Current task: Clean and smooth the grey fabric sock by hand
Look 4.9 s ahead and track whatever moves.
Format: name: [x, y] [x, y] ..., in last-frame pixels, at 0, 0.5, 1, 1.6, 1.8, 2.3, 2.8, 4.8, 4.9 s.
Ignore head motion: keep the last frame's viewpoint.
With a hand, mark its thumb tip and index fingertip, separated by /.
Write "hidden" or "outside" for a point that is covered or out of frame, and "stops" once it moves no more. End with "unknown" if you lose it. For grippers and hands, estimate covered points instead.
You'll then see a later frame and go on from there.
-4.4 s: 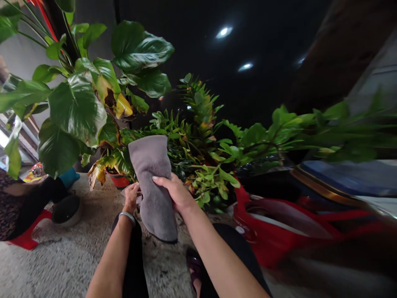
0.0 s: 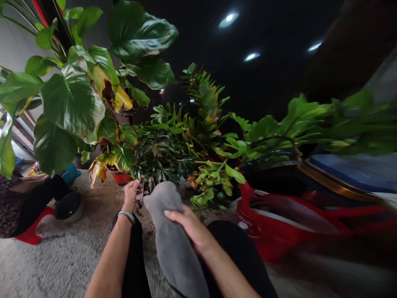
grey fabric sock-like cloth: [172, 240] [167, 243] [162, 234] [152, 215] [152, 218] [131, 192] hidden [171, 194] [166, 176]
left hand: [141, 180]/[141, 183] [142, 181]/[141, 185] [140, 181]/[140, 185] [149, 208]/[144, 195] [149, 208]/[140, 193] [131, 178]/[125, 172] unknown
right hand: [164, 211]/[164, 208] [165, 209]/[165, 209] [152, 208]/[150, 206] [148, 217]/[138, 204] [157, 194]/[158, 187] [165, 180]/[166, 184] [169, 183]/[168, 184] unknown

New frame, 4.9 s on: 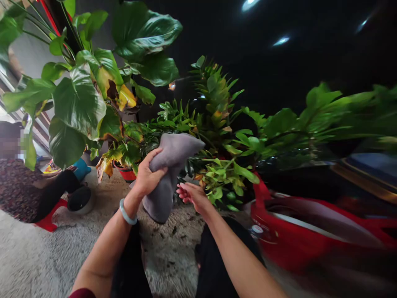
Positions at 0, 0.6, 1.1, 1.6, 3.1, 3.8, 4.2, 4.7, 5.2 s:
grey fabric sock-like cloth: [167, 171] [160, 182] [135, 181] [136, 168] [148, 175] [160, 183] [160, 171] [134, 171] [131, 177]
left hand: [166, 174]/[164, 155] [159, 179]/[157, 163] [135, 171]/[129, 160] [134, 164]/[127, 153] [147, 169]/[141, 155] [166, 178]/[168, 162] [158, 170]/[157, 153] [132, 163]/[125, 151] [126, 167]/[118, 156]

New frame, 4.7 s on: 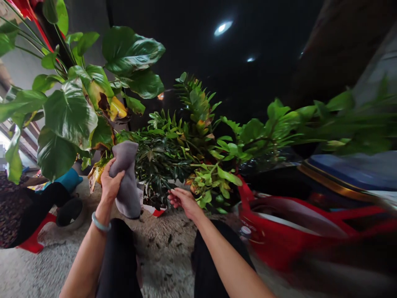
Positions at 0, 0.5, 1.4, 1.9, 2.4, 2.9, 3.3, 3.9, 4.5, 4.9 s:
grey fabric sock-like cloth: [127, 180] [123, 186] [145, 218] [142, 211] [136, 207] [138, 188] [156, 176] [160, 180] [134, 213] [131, 180]
left hand: [124, 172]/[117, 160] [119, 176]/[111, 165] [142, 197]/[139, 195] [143, 195]/[139, 189] [133, 191]/[131, 189] [134, 177]/[132, 174] [156, 174]/[149, 165] [163, 177]/[158, 167] [137, 198]/[135, 195] [130, 176]/[128, 170]

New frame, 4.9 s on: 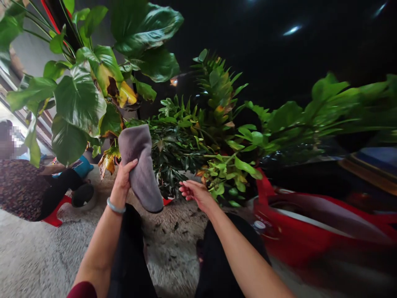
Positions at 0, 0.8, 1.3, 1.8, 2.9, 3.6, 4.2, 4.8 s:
grey fabric sock-like cloth: [140, 168] [163, 208] [158, 199] hidden [162, 191] [165, 192] [136, 168] [138, 173]
left hand: [140, 164]/[138, 158] [169, 195]/[167, 185] [163, 187]/[162, 178] unknown

